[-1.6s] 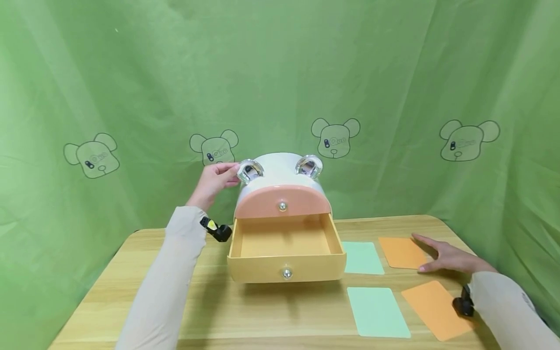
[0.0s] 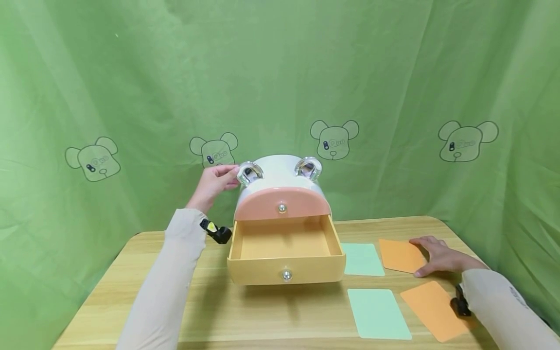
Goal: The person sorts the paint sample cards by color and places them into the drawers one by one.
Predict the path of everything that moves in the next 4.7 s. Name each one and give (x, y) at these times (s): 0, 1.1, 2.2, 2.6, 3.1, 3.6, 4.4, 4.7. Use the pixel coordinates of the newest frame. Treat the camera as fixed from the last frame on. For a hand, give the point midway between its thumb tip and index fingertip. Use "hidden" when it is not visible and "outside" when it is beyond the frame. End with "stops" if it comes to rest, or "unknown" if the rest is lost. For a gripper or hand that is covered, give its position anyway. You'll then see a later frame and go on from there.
orange paint sample card: (403, 257) (407, 240) (327, 233) (314, 236) (311, 236) (299, 248) stops
right hand: (424, 256) (430, 238) (353, 230) (339, 233) (336, 232) (358, 237) (455, 284) (462, 295)

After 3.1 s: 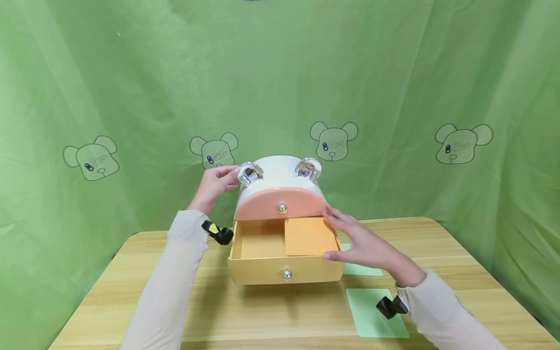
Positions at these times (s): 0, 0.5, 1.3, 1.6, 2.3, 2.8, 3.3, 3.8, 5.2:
orange paint sample card: (311, 236) (298, 248) stops
orange paint sample card: (433, 310) (433, 310) (433, 310) (433, 310) (437, 308) (434, 307) (429, 307) (430, 308) (389, 252)
right hand: (336, 232) (358, 237) (451, 283) (458, 294) (459, 302) (454, 299) (452, 300) (454, 302) (417, 250)

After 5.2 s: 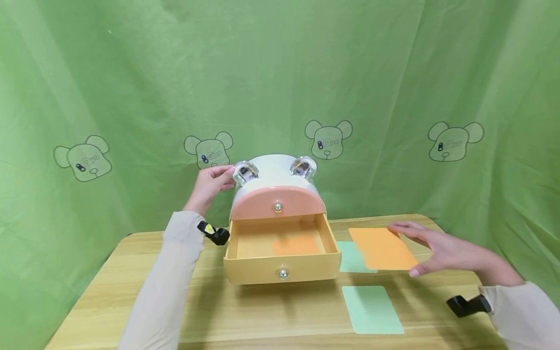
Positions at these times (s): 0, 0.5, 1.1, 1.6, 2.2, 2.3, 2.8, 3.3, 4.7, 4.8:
orange paint sample card: (383, 249) (341, 235) (312, 233) (293, 246) (293, 246) (293, 246) (293, 246) (294, 241) hidden hidden
yellow drawer: (283, 253) (283, 253) (283, 253) (283, 253) (283, 253) (283, 253) (282, 253) (281, 248) (278, 230) (279, 229)
right hand: (411, 247) (369, 233) (339, 230) (337, 227) (305, 279) (300, 280) (295, 277) (292, 267) (293, 234) (294, 238)

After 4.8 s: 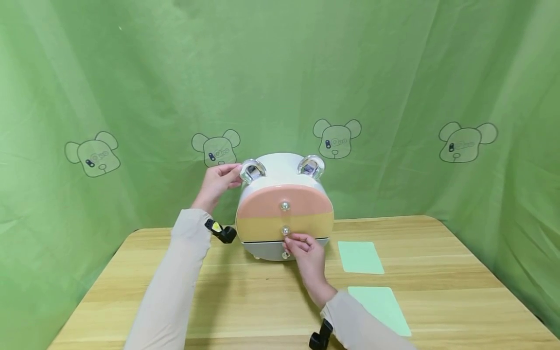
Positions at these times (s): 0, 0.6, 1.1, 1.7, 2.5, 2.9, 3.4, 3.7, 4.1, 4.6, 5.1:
gray drawer: (283, 250) (285, 250) (284, 250) (285, 250) (287, 260) (288, 266) (289, 270) stops
right hand: (301, 237) (301, 255) (299, 253) (298, 253) (300, 270) (302, 282) (304, 287) (303, 289) (304, 291) (312, 294) (361, 319)

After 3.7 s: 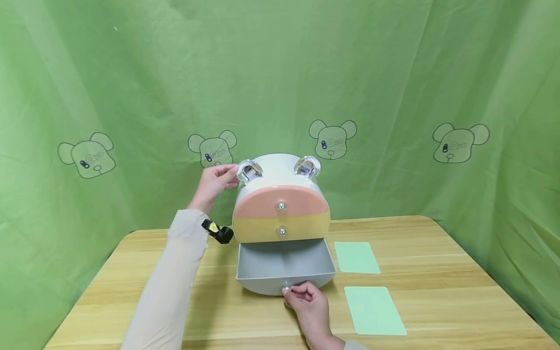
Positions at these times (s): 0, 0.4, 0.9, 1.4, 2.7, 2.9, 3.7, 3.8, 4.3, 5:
right hand: (300, 289) (301, 291) (308, 294) (357, 318) (405, 301) (404, 303) (400, 306) stops

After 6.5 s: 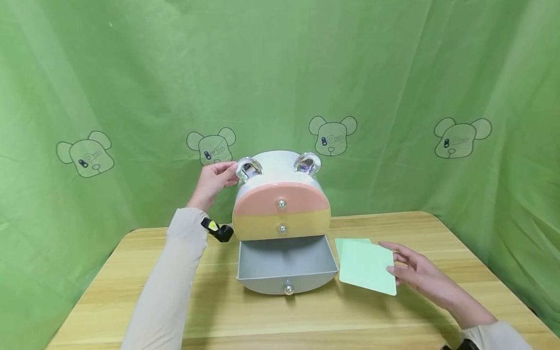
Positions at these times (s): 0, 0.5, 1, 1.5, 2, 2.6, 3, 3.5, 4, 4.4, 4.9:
green paint sample card: (367, 267) (329, 259) (311, 253) (307, 257) (287, 259) stops
green paint sample card: (350, 242) (350, 242) (350, 242) (350, 242) (350, 242) (350, 242) (350, 242) (357, 253) (356, 254) (359, 263) (359, 264)
right hand: (396, 254) (355, 243) (335, 237) (336, 236) (359, 236) (381, 241) (382, 247) (381, 250) (381, 252) (383, 253) (389, 258)

